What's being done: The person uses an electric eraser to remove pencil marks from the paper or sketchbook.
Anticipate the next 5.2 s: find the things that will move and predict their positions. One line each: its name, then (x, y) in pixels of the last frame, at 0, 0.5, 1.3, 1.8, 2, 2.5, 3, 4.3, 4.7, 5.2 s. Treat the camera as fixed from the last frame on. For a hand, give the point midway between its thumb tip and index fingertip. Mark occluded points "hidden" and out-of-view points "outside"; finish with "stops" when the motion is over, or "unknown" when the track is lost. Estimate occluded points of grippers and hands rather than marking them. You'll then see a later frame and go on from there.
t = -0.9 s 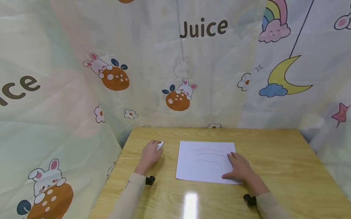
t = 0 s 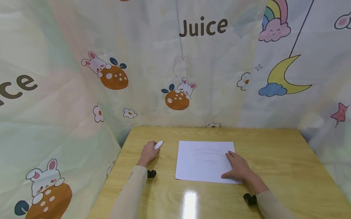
white electric eraser: (157, 146) (162, 144) (178, 146) (184, 147) (185, 148) stops
left hand: (159, 148) (165, 146) (181, 148) (188, 150) stops

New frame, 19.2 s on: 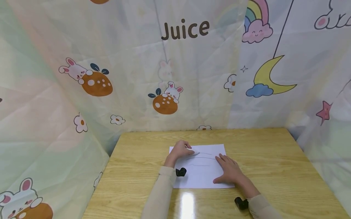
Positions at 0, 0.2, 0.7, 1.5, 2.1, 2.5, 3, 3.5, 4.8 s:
white electric eraser: (191, 150) (191, 150) (193, 150) (194, 149) (193, 149) (194, 149) (195, 150) (197, 150) (199, 150)
left hand: (194, 152) (194, 152) (195, 152) (196, 153) (196, 152) (196, 152) (198, 153) (199, 153) (201, 153)

